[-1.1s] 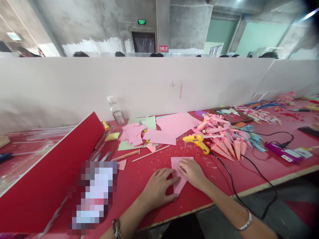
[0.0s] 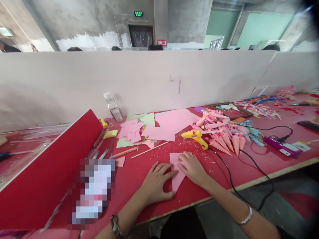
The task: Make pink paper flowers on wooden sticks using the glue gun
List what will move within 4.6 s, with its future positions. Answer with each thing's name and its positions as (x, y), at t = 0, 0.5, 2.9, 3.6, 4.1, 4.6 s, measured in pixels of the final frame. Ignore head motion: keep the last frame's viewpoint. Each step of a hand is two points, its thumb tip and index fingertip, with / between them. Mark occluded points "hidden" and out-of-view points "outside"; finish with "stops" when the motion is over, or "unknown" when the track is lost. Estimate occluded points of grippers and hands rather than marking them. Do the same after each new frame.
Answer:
right hand: (180, 163)/(179, 161) (187, 204)/(176, 191) (191, 180)/(183, 167) (192, 179)/(184, 168) (186, 184)/(179, 172) (185, 186)/(178, 173)

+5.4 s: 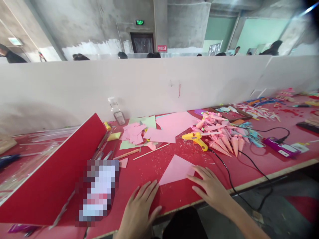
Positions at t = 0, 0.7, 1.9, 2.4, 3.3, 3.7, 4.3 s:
pink paper sheet: (176, 170) (175, 184) (172, 184) (171, 184) (170, 185) (171, 182) (171, 181)
left hand: (157, 206)/(159, 185) (177, 215)/(171, 188) (162, 197)/(158, 202) (135, 188)/(134, 177) (162, 204)/(163, 198) (158, 193)/(155, 196) (156, 205)/(168, 196)
right hand: (193, 188)/(186, 176) (187, 201)/(178, 180) (176, 191)/(179, 191) (177, 189)/(179, 190) (175, 195)/(175, 196) (174, 188)/(178, 189) (173, 188)/(178, 189)

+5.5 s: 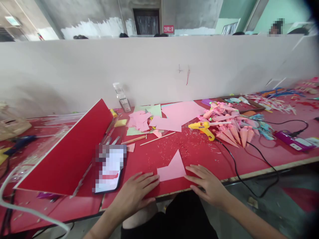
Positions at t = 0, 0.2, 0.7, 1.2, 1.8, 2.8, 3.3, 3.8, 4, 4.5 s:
pink paper sheet: (174, 169) (174, 169) (172, 171) (177, 150) (171, 146) (169, 152) (169, 150) (168, 151) stops
left hand: (153, 200)/(161, 181) (153, 201)/(161, 181) (159, 195)/(163, 180) (172, 145)/(174, 134) (166, 137)/(167, 140) (163, 141)/(162, 142) (165, 137)/(164, 143) (163, 136)/(160, 143) stops
right hand: (192, 188)/(184, 177) (195, 181)/(188, 172) (179, 181)/(171, 168) (179, 145)/(174, 148) (172, 135)/(169, 135) (168, 140)/(170, 141) (171, 134)/(170, 139) (168, 137)/(173, 142) stops

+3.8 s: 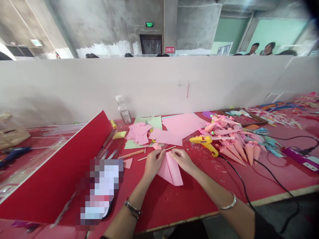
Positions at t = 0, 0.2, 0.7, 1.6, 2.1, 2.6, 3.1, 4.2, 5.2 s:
pink paper sheet: (169, 169) (169, 169) (168, 169) (169, 165) (165, 161) (162, 157) (158, 152) (166, 163) (164, 161)
pink paper strip: hidden hidden hidden hidden (173, 159) (175, 154) (171, 144) (147, 126) (141, 134)
left hand: (164, 151)/(161, 160) (164, 151)/(160, 160) (163, 151)/(159, 159) (163, 151)/(160, 160) (159, 149)/(158, 155) (156, 148)/(155, 151) (151, 146)/(152, 149) (160, 152)/(157, 159) (157, 154)/(156, 158)
right hand: (170, 152)/(175, 159) (170, 153)/(175, 159) (170, 153)/(175, 159) (173, 150)/(174, 156) (172, 151)/(176, 158) (176, 146)/(180, 154) (175, 148)/(178, 156) (151, 134)/(149, 127) unknown

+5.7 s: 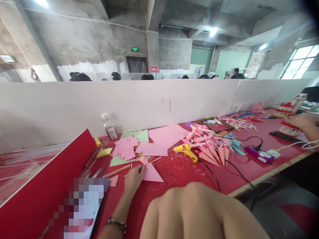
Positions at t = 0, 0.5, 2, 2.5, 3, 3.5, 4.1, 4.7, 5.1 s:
pink paper sheet: (152, 174) hidden (150, 189) (159, 185) (157, 197) (158, 202) (157, 196) stops

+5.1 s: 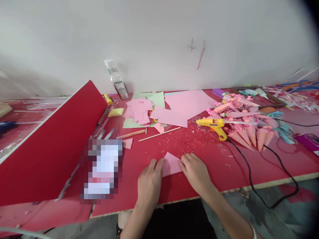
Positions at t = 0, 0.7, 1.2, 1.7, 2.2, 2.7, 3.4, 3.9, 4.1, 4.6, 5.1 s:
pink paper sheet: (171, 165) (169, 166) (167, 167) (172, 166) (171, 167) (172, 166) (174, 167) (183, 189) (186, 204) (178, 182) (177, 183)
left hand: (158, 169)/(162, 160) (158, 175)/(171, 164) (152, 178)/(169, 162) (154, 178)/(169, 162) (151, 179)/(170, 162) (152, 179)/(170, 162) (174, 202)/(180, 166) (184, 204)/(184, 202) (180, 198)/(177, 198) (141, 169)/(142, 173) (165, 175)/(160, 182)
right hand: (181, 160)/(183, 165) (180, 161)/(184, 165) (175, 170)/(171, 165) (162, 194)/(156, 181) (187, 187)/(182, 172) (198, 178)/(194, 168) (181, 196)/(178, 170) (191, 202)/(187, 202) (188, 198)/(185, 195) (185, 173)/(187, 176) (184, 172)/(181, 172)

